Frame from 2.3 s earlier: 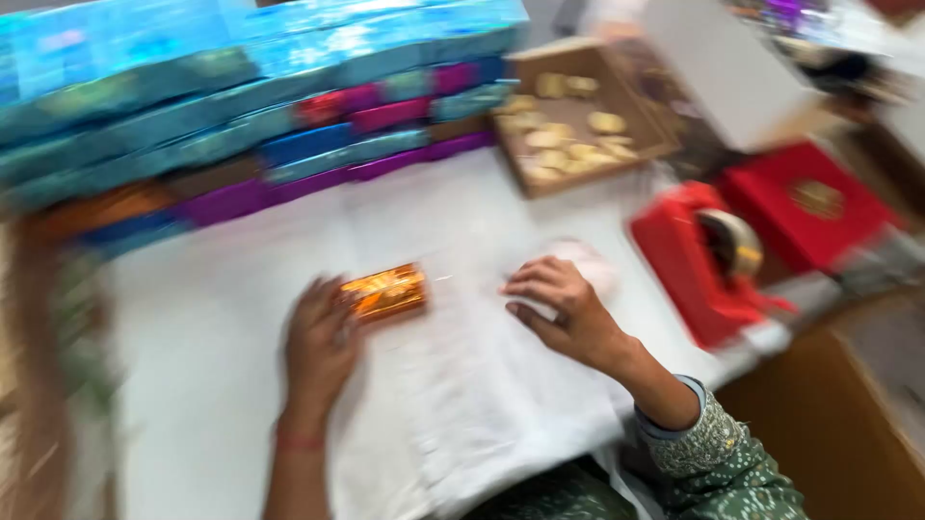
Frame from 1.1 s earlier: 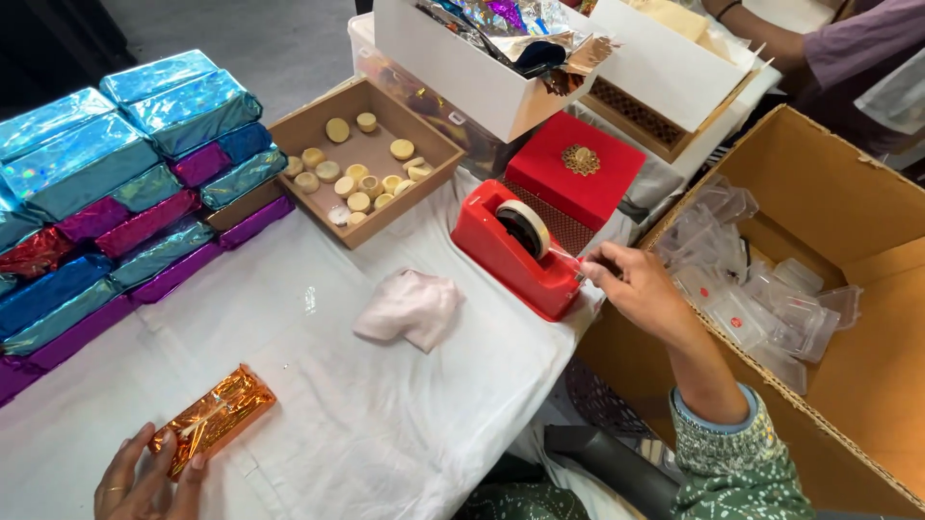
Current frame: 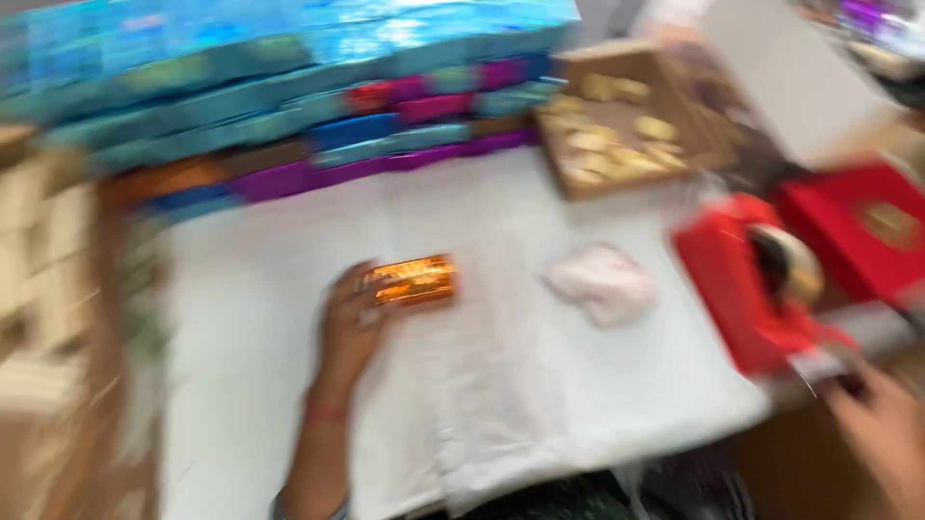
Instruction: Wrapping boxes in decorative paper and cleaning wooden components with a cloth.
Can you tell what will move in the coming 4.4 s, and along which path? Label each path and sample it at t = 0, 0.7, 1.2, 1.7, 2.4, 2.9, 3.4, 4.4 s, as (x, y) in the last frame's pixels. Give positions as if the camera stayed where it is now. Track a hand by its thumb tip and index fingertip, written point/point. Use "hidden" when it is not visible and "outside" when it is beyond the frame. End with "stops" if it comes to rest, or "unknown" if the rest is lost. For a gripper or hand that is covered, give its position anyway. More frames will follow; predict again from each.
left hand: (394, 303)/(390, 280) (390, 294)/(382, 268) (395, 290)/(392, 266) (397, 291)/(390, 267) (399, 291)/(386, 263) (386, 285)/(381, 257) (366, 269)/(363, 258) (347, 267)/(359, 267)
right hand: (821, 381)/(822, 345) (398, 269)/(406, 265) (404, 262)/(407, 257) (403, 262)/(411, 248) (447, 217)/(453, 221) (454, 248)/(460, 253) (446, 254)/(457, 257) (469, 250)/(464, 242)

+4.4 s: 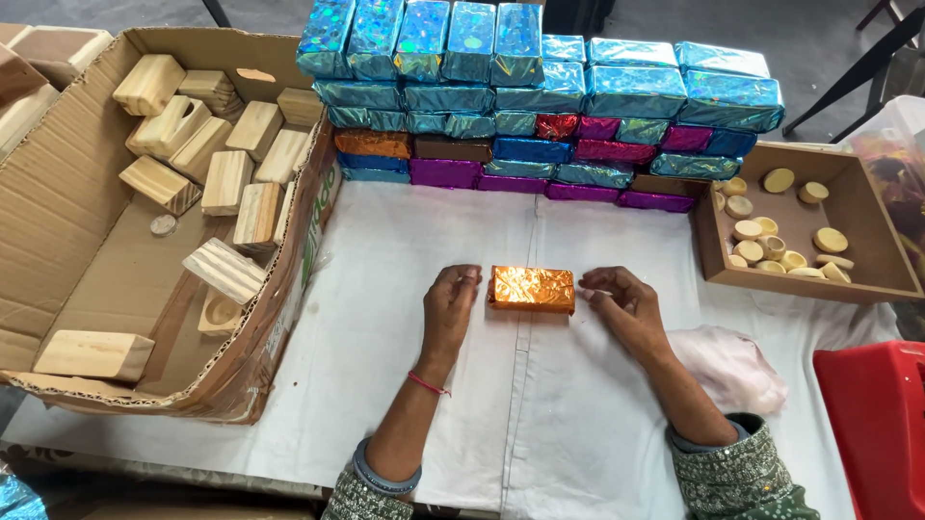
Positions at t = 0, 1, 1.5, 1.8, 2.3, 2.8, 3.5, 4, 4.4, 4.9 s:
orange foil-wrapped box: (532, 289) (523, 288) (524, 292) (526, 298) (533, 291) (528, 289) (534, 306) (575, 205) (590, 43) (567, 52)
left hand: (473, 273)/(481, 276) (490, 277)/(497, 276) (497, 284)/(502, 279) (495, 288)/(504, 285) (481, 272)/(506, 276) (484, 278)/(503, 280) (490, 275)/(513, 282) (470, 269)/(488, 266) (496, 274)/(506, 273) (504, 280)/(510, 277)
right hand: (590, 294)/(587, 284) (553, 316)/(564, 259) (538, 316)/(560, 261) (542, 310)/(552, 262) (575, 291)/(566, 275) (592, 285)/(588, 266) (551, 333)/(544, 264) (584, 239)/(593, 199) (575, 59)/(615, 68) (565, 84)/(587, 42)

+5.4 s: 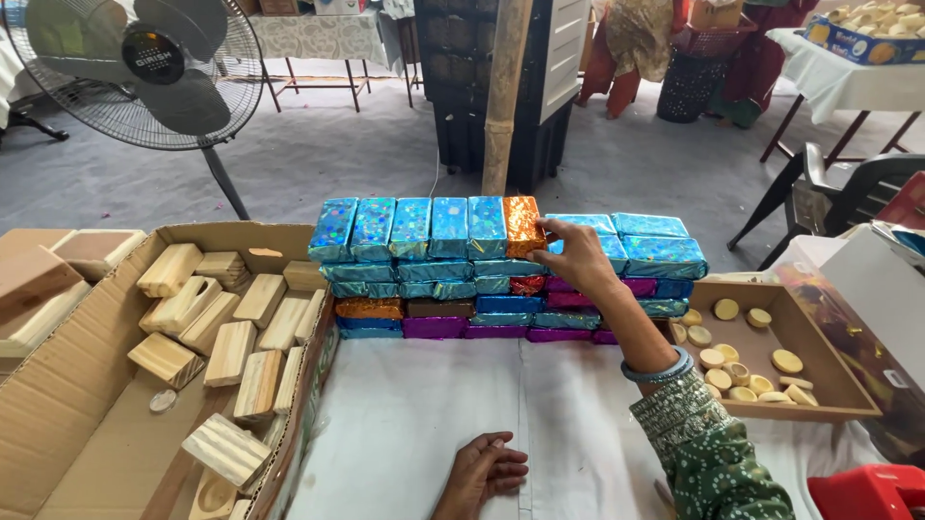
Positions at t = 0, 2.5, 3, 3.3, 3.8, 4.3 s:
pale pink cloth: hidden (683, 497) (676, 494) (672, 488) (648, 463) (655, 459)
right hand: (529, 255)/(539, 216) (686, 505)/(655, 458) (676, 499)/(656, 457) (674, 494)/(654, 454) (652, 459)/(639, 417) (674, 454)/(657, 424)

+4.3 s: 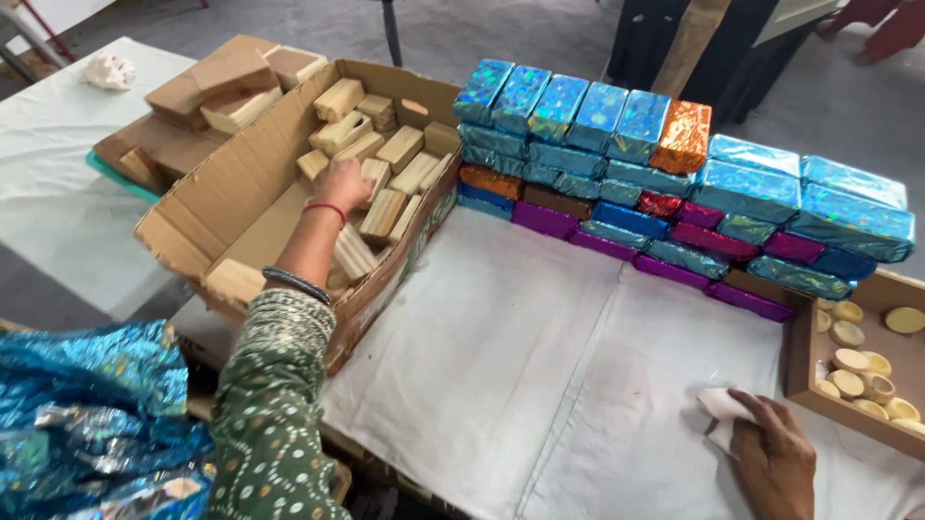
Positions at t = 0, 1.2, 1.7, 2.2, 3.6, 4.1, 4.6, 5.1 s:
pale pink cloth: (724, 415) hidden (732, 418) (713, 416) (777, 394) (777, 394) (777, 394) (753, 382)
wooden box with swivel lid: (341, 133) (355, 136) (306, 192) (587, 308) (625, 363) (617, 365) (598, 384) (588, 348)
left hand: (378, 179)/(359, 172) (360, 152)/(329, 136) (294, 211)/(283, 177) (572, 326)/(568, 260) (608, 344)/(589, 290) (591, 327)/(597, 314) (603, 330)/(632, 369) (566, 300)/(604, 322)
right hand: (746, 423)/(741, 390) (804, 416)/(808, 392) (742, 437)/(752, 409) (707, 414)/(720, 401) (669, 393)/(696, 359) (623, 392)/(644, 363) (670, 377)/(692, 348) (757, 386)/(785, 374)

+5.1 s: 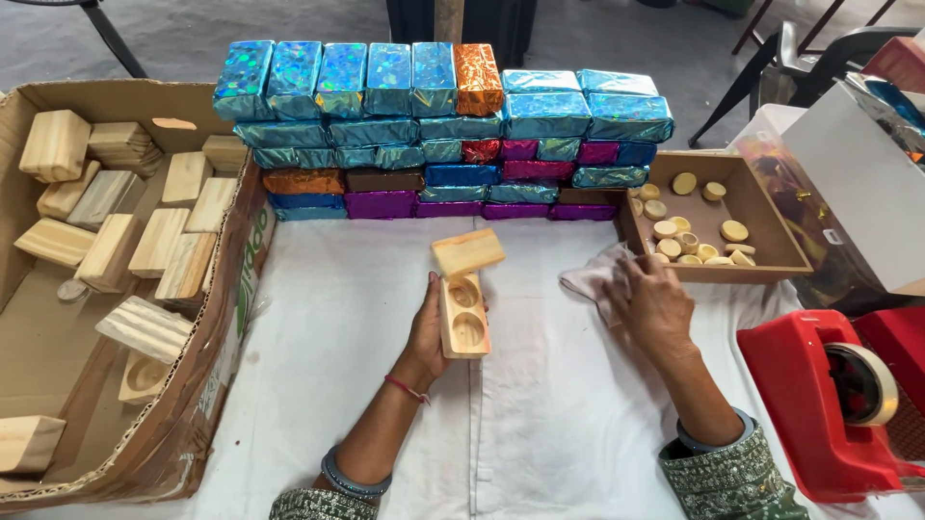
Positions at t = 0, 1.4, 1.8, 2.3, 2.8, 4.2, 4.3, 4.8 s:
pale pink cloth: (601, 282) (517, 369) (536, 306) (539, 323) (515, 376) (498, 396) (508, 363) (527, 370)
wooden box with swivel lid: (464, 311) (508, 309) (494, 343) (499, 333) (501, 320) (497, 317) (497, 318) (488, 312)
left hand: (430, 274)/(472, 281) (490, 311)/(503, 279) (477, 294)/(514, 313) (495, 311)/(493, 278) (494, 318)/(502, 273) (491, 300)/(505, 287) (485, 298)/(508, 305) (468, 294)/(496, 285)
right hand: (606, 284)/(621, 266) (524, 346)/(513, 331) (546, 321)/(547, 301) (519, 346)/(512, 318) (529, 342)/(514, 329) (508, 369)/(499, 347) (510, 364)/(501, 342) (533, 347)/(514, 334)

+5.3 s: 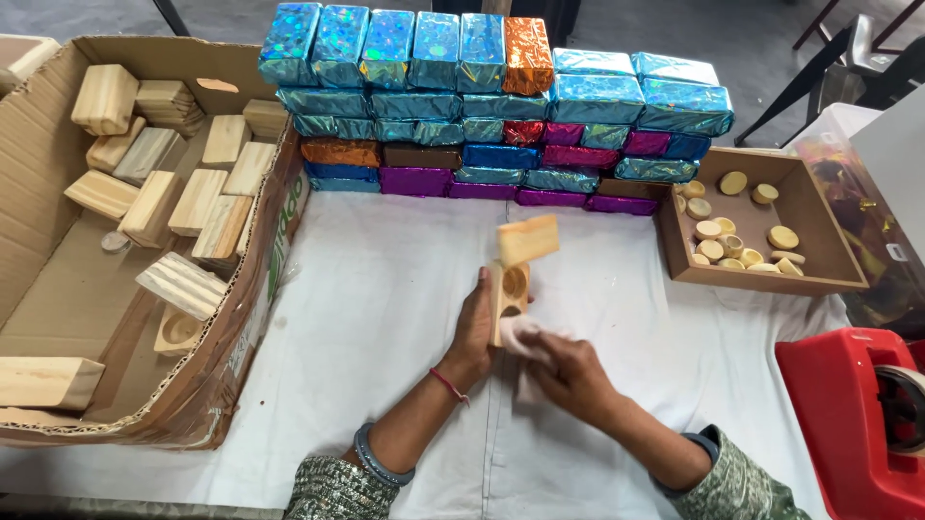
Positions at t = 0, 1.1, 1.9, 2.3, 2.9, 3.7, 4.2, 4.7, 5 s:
pale pink cloth: (526, 347) (578, 288) (592, 284) (596, 324) (584, 319) (567, 311) (579, 365) (556, 370) (544, 370)
wooden box with swivel lid: (510, 299) (535, 343) (531, 343) (530, 348) (523, 338) (522, 313) (559, 294) (524, 330) (535, 308)
left hand: (484, 272)/(520, 277) (544, 305)/(551, 310) (539, 302)/(548, 305) (551, 319)/(554, 309) (520, 293)/(538, 301) (499, 275)/(524, 274) (546, 314)/(549, 267) (521, 292)/(540, 277) (544, 309)/(539, 275)
right hand: (533, 356)/(525, 330) (583, 288)/(584, 276) (603, 279)/(598, 256) (587, 277)/(588, 289) (551, 326)/(530, 290) (577, 306)/(576, 288) (552, 325)/(542, 309) (549, 339)/(533, 321) (543, 336)/(539, 315)

